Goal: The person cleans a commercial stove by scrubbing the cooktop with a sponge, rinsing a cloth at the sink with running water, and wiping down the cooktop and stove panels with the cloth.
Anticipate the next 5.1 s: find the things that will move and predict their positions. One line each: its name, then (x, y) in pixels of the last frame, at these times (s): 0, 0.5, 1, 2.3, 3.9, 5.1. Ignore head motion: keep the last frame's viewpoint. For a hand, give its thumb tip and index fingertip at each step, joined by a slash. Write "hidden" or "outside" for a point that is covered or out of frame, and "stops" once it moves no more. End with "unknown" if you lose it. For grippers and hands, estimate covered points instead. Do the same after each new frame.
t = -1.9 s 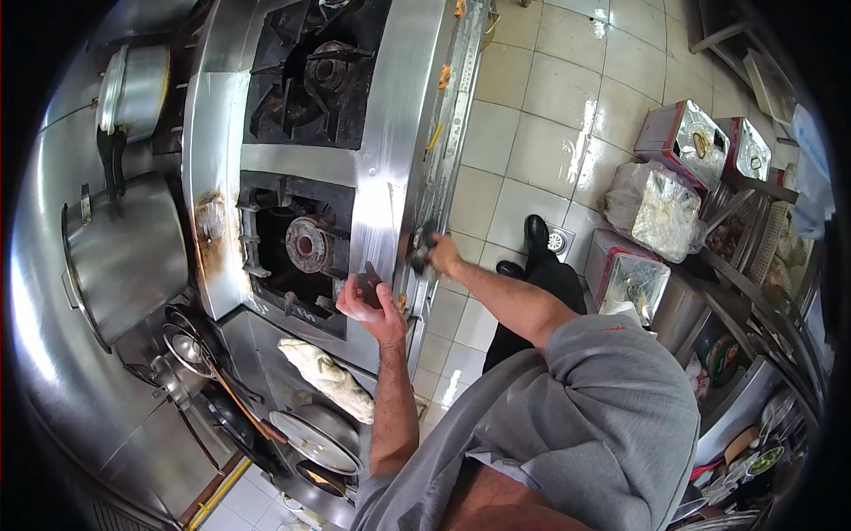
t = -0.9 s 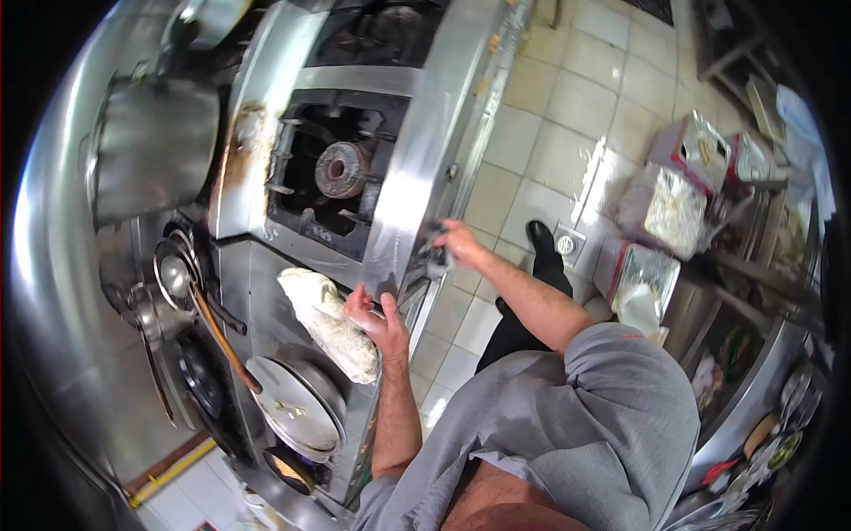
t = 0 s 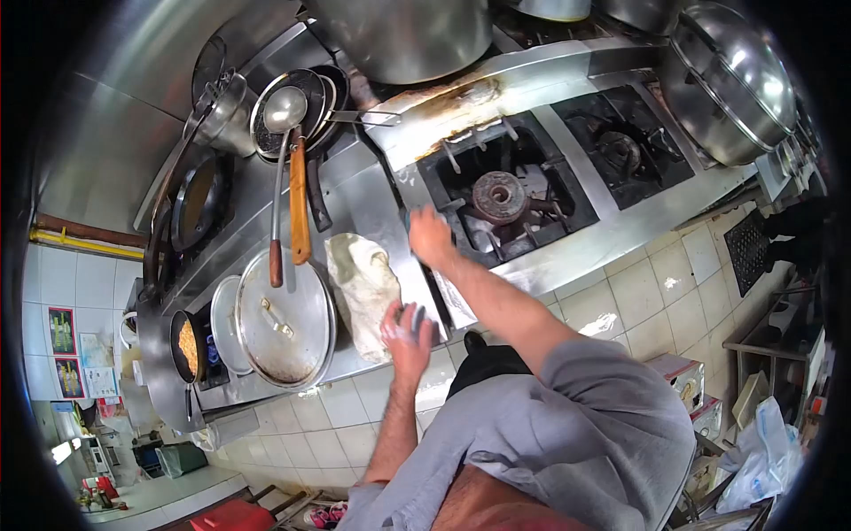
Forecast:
black and teal scrubbing sponge: (408, 219) (456, 290) (696, 187) (366, 432) (171, 446) hidden
beige cloth: hidden hidden hidden outside hidden (161, 467)
left hand: (427, 322)/(412, 305) (411, 289)/(399, 274) (463, 287)/(446, 278) (397, 480)/(389, 476) outside (171, 467)/(173, 466)
right hand: (418, 228)/(419, 223) (482, 291)/(479, 282) (702, 192)/(704, 189) (372, 442)/(358, 430) (166, 449)/(164, 441) (147, 417)/(147, 415)

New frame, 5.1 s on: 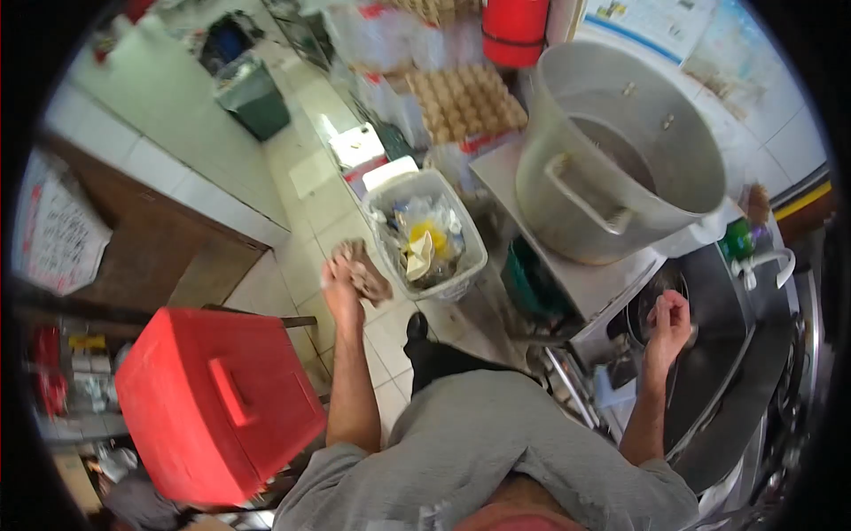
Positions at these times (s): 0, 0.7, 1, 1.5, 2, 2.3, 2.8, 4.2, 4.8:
beige cloth: (362, 271) (456, 243) (610, 422) (645, 433) (694, 372) (706, 335) (737, 320) (736, 315) (723, 310)
blue sponge with dark pad: (614, 382) (614, 382) (614, 382) (616, 362) (613, 286) stops
left hand: (343, 257)/(343, 250) (467, 264)/(465, 263) (567, 359)/(587, 342) (609, 379)/(635, 369) (669, 361)/(694, 327) (697, 335)/(699, 318) (741, 322)/(735, 308) (721, 297)/(725, 284) (732, 312)/(727, 304)
right hand: (663, 293)/(664, 289) (478, 248)/(469, 242) (649, 409)/(646, 401) (654, 447)/(659, 448) (692, 372)/(696, 365) (734, 328)/(729, 324) (763, 286)/(754, 289) (740, 297)/(733, 301) (729, 307)/(728, 302)

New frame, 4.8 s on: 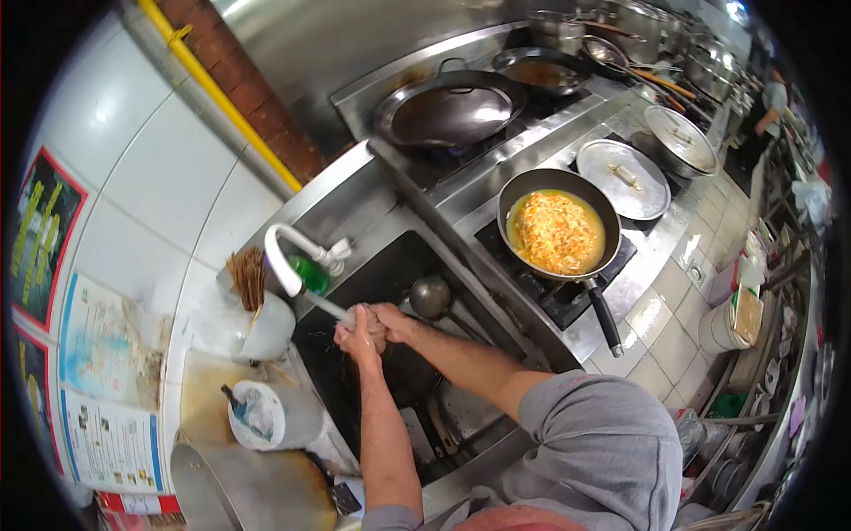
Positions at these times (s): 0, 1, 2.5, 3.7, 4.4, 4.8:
beige cloth: (364, 328) (363, 326) (381, 327) (423, 419) (570, 468) (749, 362)
left hand: (366, 308)/(362, 309) (356, 328)/(357, 324) (378, 315)/(377, 321) (415, 402)/(410, 405) (563, 483)/(541, 475) (739, 375)/(733, 356)
right hand: (365, 306)/(358, 313) (363, 331)/(363, 314) (376, 305)/(367, 312) (413, 423)/(402, 418) (582, 499)/(560, 451) (765, 366)/(755, 349)

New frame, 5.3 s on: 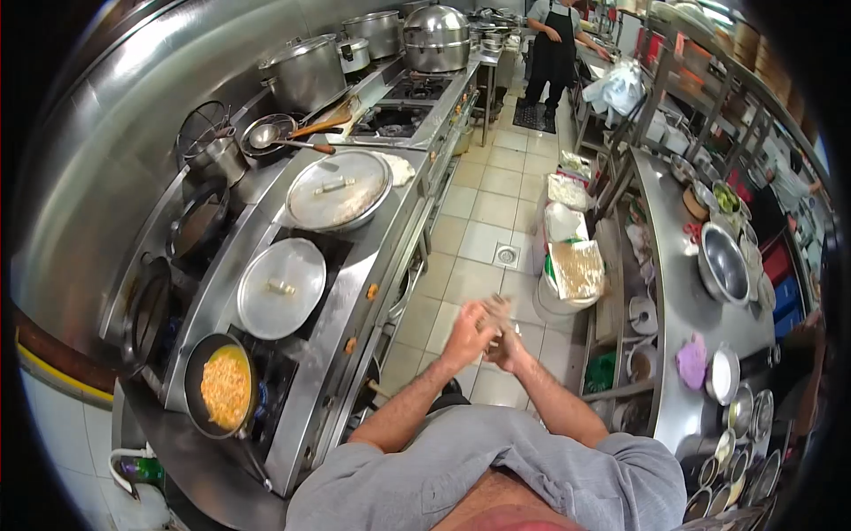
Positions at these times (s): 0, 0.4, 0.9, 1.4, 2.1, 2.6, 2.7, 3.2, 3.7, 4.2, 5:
beige cloth: (496, 323) (505, 221) (465, 95) (417, 127) (459, 73) (473, 58) (474, 63) (471, 64) (395, 71) (419, 76) (458, 79)
left hand: (494, 326)/(485, 316) (500, 231)/(491, 224) (447, 199)/(438, 198) (432, 142)/(424, 142) (430, 103)/(424, 104) (442, 94)/(436, 95) (443, 92)/(437, 94) (437, 96)/(431, 99) (443, 111)/(438, 115) (444, 111)/(438, 115) (451, 106)/(445, 109)
right hand: (495, 320)/(483, 325) (513, 212)/(493, 211) (463, 84)/(454, 91) (424, 134)/(418, 131) (464, 75)/(464, 73) (476, 60)/(476, 58) (478, 65)/(478, 66) (461, 62)/(461, 65) (395, 72)/(392, 71) (423, 77)/(420, 75) (461, 81)/(456, 80)

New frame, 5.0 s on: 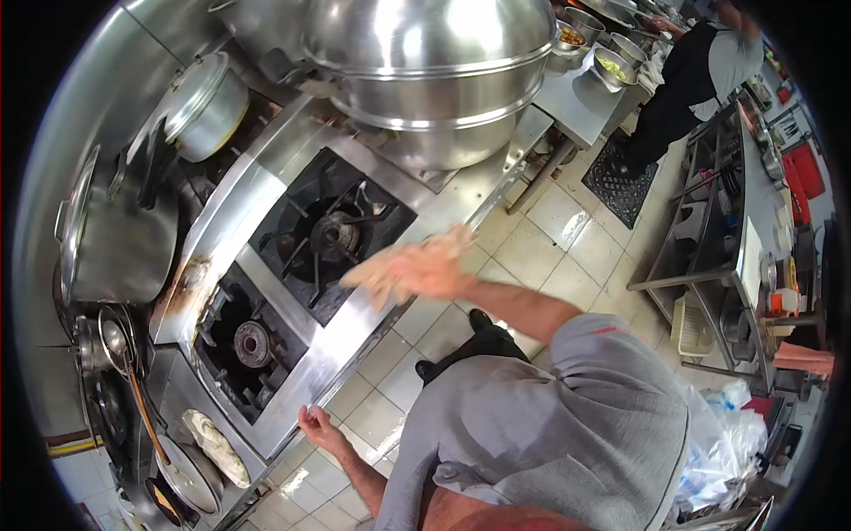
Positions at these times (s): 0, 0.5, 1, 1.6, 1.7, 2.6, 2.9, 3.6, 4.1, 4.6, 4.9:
beige cloth: (406, 265) (540, 126) (403, 275) (263, 455) (244, 456) (215, 413) (280, 412) (215, 263) (268, 306) (255, 438) (345, 335)
left hand: (318, 408)/(306, 406) (373, 424)/(361, 426) (355, 447)/(342, 448) (319, 488)/(311, 487) (318, 489)/(311, 488) (280, 485)/(275, 482) (291, 488)/(285, 485) (313, 475)/(311, 474) (319, 479)/(318, 478) (298, 469)/(298, 467) (323, 476)/(324, 474)
right hand: (407, 281)/(397, 266) (540, 122)/(539, 109) (394, 308)/(379, 288) (259, 451)/(254, 458) (224, 440)/(215, 445) (231, 429)/(216, 416) (306, 413)/(289, 406) (218, 263)/(215, 256) (287, 329)/(282, 320) (269, 460)/(257, 462) (342, 338)/(344, 328)

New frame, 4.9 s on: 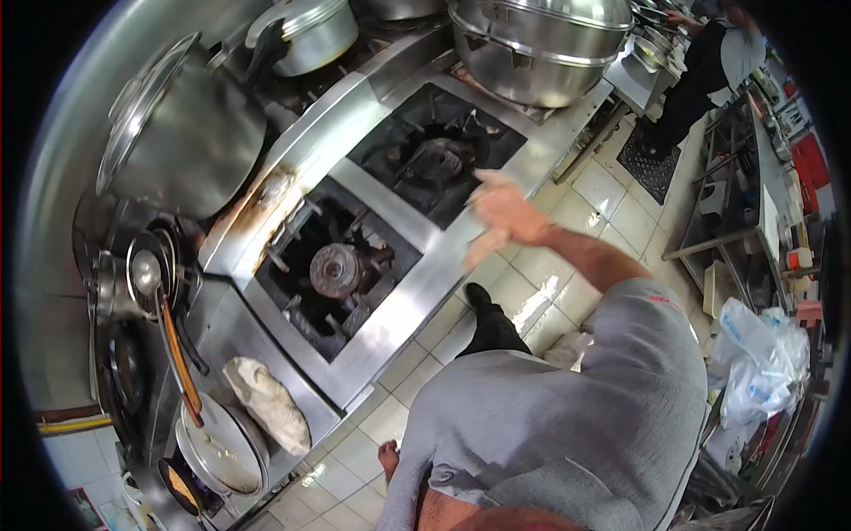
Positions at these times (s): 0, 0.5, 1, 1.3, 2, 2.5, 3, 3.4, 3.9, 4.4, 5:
beige cloth: (489, 219) (452, 91) (428, 71) (427, 72) (522, 159) (537, 170) (598, 89) (581, 121) (569, 147) (602, 117) (571, 166)
left hand: (389, 441)/(389, 439) (416, 385)/(411, 387) (442, 413)/(441, 417) (453, 415)/(451, 417) (427, 395)/(420, 391) (474, 267)/(462, 254) (541, 180)/(530, 152) (544, 184)/(538, 155) (543, 184)/(532, 155) (543, 181)/(534, 151) (545, 180)/(537, 150)
right hand: (488, 220)/(487, 213) (464, 81)/(443, 70) (426, 69)/(429, 65) (416, 81)/(414, 78) (515, 169)/(511, 161) (523, 187)/(534, 166) (606, 93)/(608, 86) (582, 123)/(582, 118) (559, 147)/(569, 143) (601, 108)/(589, 107) (574, 163)/(576, 160)

